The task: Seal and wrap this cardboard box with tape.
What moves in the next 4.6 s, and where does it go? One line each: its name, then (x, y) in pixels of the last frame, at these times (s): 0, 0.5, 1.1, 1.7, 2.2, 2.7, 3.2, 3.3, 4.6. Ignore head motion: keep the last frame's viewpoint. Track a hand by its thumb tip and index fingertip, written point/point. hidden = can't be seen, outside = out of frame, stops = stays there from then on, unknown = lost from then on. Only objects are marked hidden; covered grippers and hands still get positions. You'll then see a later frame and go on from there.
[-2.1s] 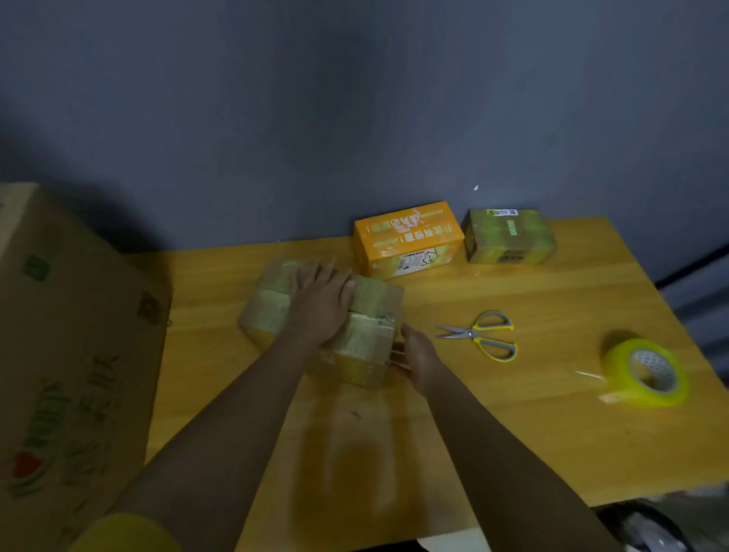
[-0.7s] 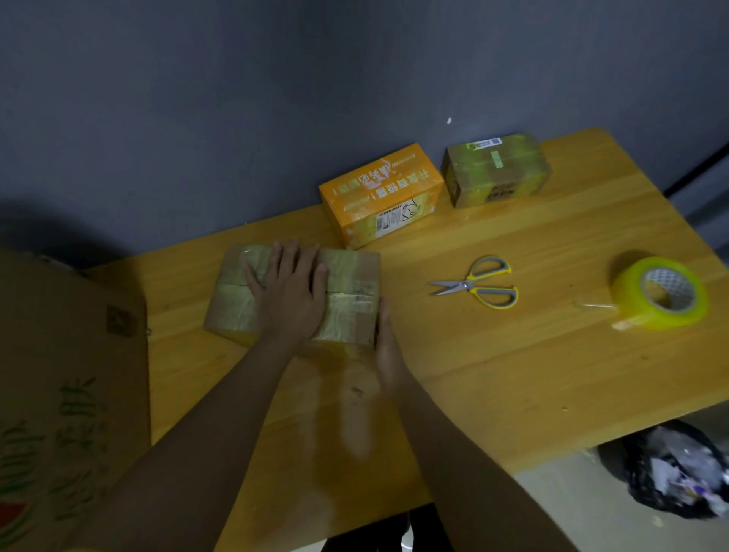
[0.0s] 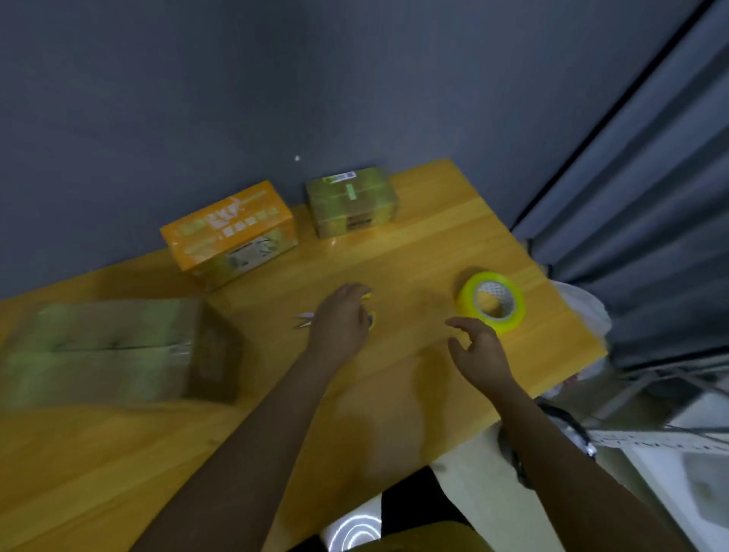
brown AMORTALS cardboard box: (120, 353) (120, 353) (120, 353) (120, 353) (120, 353) (135, 404) (129, 410) stops
yellow roll of packing tape: (491, 302) (491, 299) (468, 247) (115, 288) (49, 276) (148, 323) (45, 333) (20, 334) outside
left hand: (361, 304)/(369, 285) (432, 310)/(430, 297) (409, 252)/(408, 252) (24, 337)/outside outside (39, 330)/(39, 341) outside outside outside
right hand: (452, 340)/(449, 323) (484, 326)/(481, 309) (458, 257)/(454, 236) (97, 305)/(104, 260) (40, 287)/(41, 254) (94, 317)/(139, 297) outside/(52, 310) outside/(28, 297) outside

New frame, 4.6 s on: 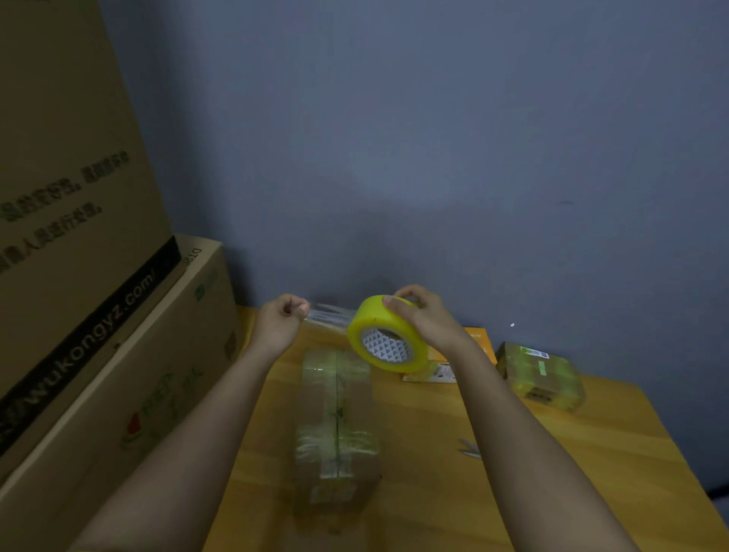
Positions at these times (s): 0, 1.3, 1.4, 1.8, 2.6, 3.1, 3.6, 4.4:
brown AMORTALS cardboard box: (337, 430) (337, 430) (337, 430) (337, 430) (337, 430) (342, 421) (342, 434) (303, 459)
yellow roll of packing tape: (388, 335) (408, 379) (408, 380) (406, 382) (403, 388) (398, 395) (417, 406) (302, 372)
left hand: (305, 304)/(307, 308) (291, 366)/(291, 367) (292, 365)/(293, 367) (290, 367)/(292, 369) (296, 365)/(299, 370) (364, 372)/(320, 349) (394, 414)/(353, 351) (275, 410)/(263, 397)
right hand: (382, 296)/(390, 301) (375, 361)/(397, 357) (374, 362)/(395, 356) (374, 363)/(395, 359) (372, 368)/(388, 363) (372, 370)/(387, 368) (388, 380)/(408, 379) (294, 365)/(314, 352)

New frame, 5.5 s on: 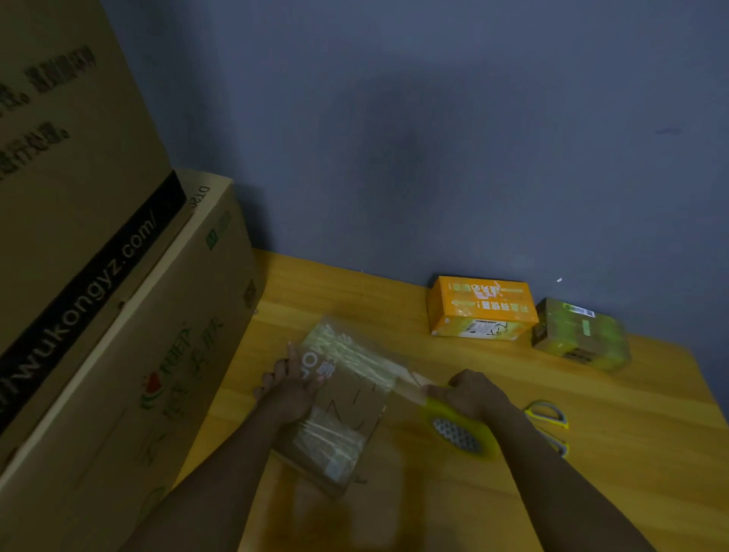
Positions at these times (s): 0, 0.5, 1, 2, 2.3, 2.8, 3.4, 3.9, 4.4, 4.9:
brown AMORTALS cardboard box: (331, 410) (334, 403) (327, 401) (358, 400) (425, 447) (412, 454) (405, 437) (415, 437) (409, 430) (368, 409)
yellow roll of packing tape: (458, 426) (443, 424) (425, 421) (482, 416) (471, 365) (443, 365) (511, 416) (528, 465) (504, 445) (430, 357)
left hand: (322, 374)/(289, 345) (322, 373)/(289, 344) (369, 378)/(324, 347) (412, 392)/(373, 346) (361, 372)/(365, 354) (429, 405)/(403, 383) (414, 395)/(408, 394) (414, 392)/(391, 371) (460, 416)/(421, 372) (375, 360)/(366, 343)
right hand: (421, 386)/(451, 406) (409, 391)/(436, 403) (396, 387)/(421, 397) (444, 370)/(486, 388) (426, 332)/(451, 326) (398, 326)/(423, 317) (491, 360)/(505, 367) (497, 414)/(522, 432) (482, 398)/(502, 412) (408, 339)/(412, 311)

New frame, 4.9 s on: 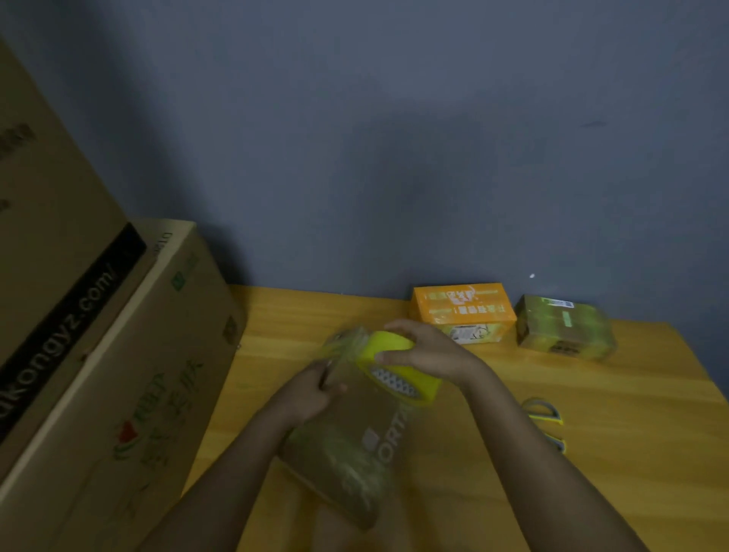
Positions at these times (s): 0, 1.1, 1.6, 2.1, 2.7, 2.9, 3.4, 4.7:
brown AMORTALS cardboard box: (351, 430) (324, 404) (326, 405) (326, 400) (352, 409) (371, 421) (345, 382) (355, 395)
yellow roll of packing tape: (399, 369) (445, 430) (427, 436) (427, 438) (463, 413) (446, 369) (363, 326) (433, 418)
left hand: (350, 379)/(342, 364) (326, 374)/(295, 349) (325, 374)/(295, 349) (369, 415)/(336, 367) (389, 407)/(357, 357) (373, 373)/(365, 356) (385, 394)/(345, 334) (364, 359)/(348, 330)
right hand: (373, 353)/(379, 325) (417, 390)/(443, 409) (401, 400)/(423, 402) (402, 401)/(426, 410) (429, 368)/(454, 368) (410, 327)/(423, 323) (355, 314)/(367, 337) (411, 373)/(422, 396)

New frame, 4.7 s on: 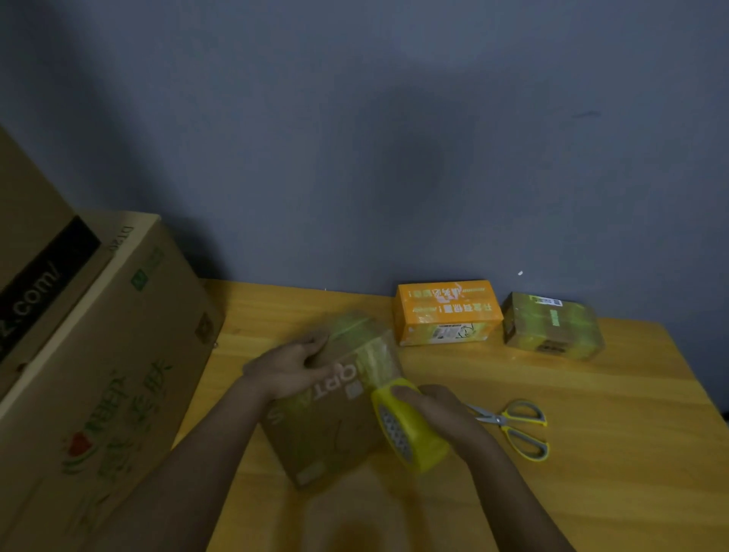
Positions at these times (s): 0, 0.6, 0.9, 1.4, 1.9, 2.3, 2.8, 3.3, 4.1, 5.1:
brown AMORTALS cardboard box: (330, 401) (302, 356) (302, 358) (320, 358) (322, 357) (322, 359) (327, 360) (334, 381) (319, 373) (328, 374)
yellow roll of packing tape: (410, 427) (339, 323) (341, 326) (374, 448) (373, 451) (388, 405) (390, 462) (420, 453) (385, 374) (391, 447)
left hand: (340, 363)/(326, 331) (338, 389)/(300, 333) (333, 385)/(300, 331) (335, 397)/(315, 332) (336, 395)/(315, 332) (337, 399)/(319, 333) (353, 401)/(321, 335) (359, 387)/(325, 345) (343, 356)/(327, 324) (368, 411)/(342, 331)
right hand: (388, 380)/(400, 403) (330, 312)/(330, 319) (334, 298)/(336, 311) (374, 396)/(381, 433) (377, 402)/(387, 421) (383, 360)/(394, 371) (383, 404)/(391, 443) (403, 409)/(405, 432) (385, 319)/(385, 350) (382, 399)/(389, 426)

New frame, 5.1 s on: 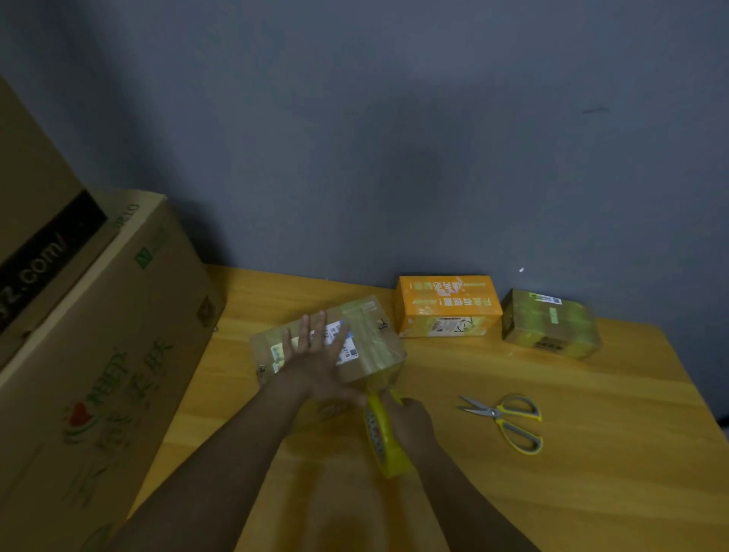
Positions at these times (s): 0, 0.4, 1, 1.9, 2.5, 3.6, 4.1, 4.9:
brown AMORTALS cardboard box: (327, 359) (327, 366) (307, 346) (325, 347) (328, 351) (331, 352) (331, 353) (327, 362)
yellow roll of packing tape: (386, 434) (411, 428) (355, 332) (362, 400) (362, 476) (366, 450) (366, 450) (365, 460)
yellow-handled scissors: (507, 419) (507, 419) (507, 419) (507, 419) (507, 419) (504, 413) (475, 426) (435, 448)
left hand: (366, 396)/(342, 317) (349, 379)/(344, 329) (325, 352)/(310, 294) (339, 327)/(330, 305) (353, 342)/(334, 312) (362, 367)/(369, 335) (359, 369)/(360, 355) (373, 449)/(363, 415)
right hand: (379, 386)/(385, 413) (399, 381)/(407, 412) (342, 305)/(344, 328) (369, 348)/(368, 361) (369, 423)/(370, 456) (512, 438)/(525, 412) (477, 431)/(485, 415) (423, 454)/(440, 447)

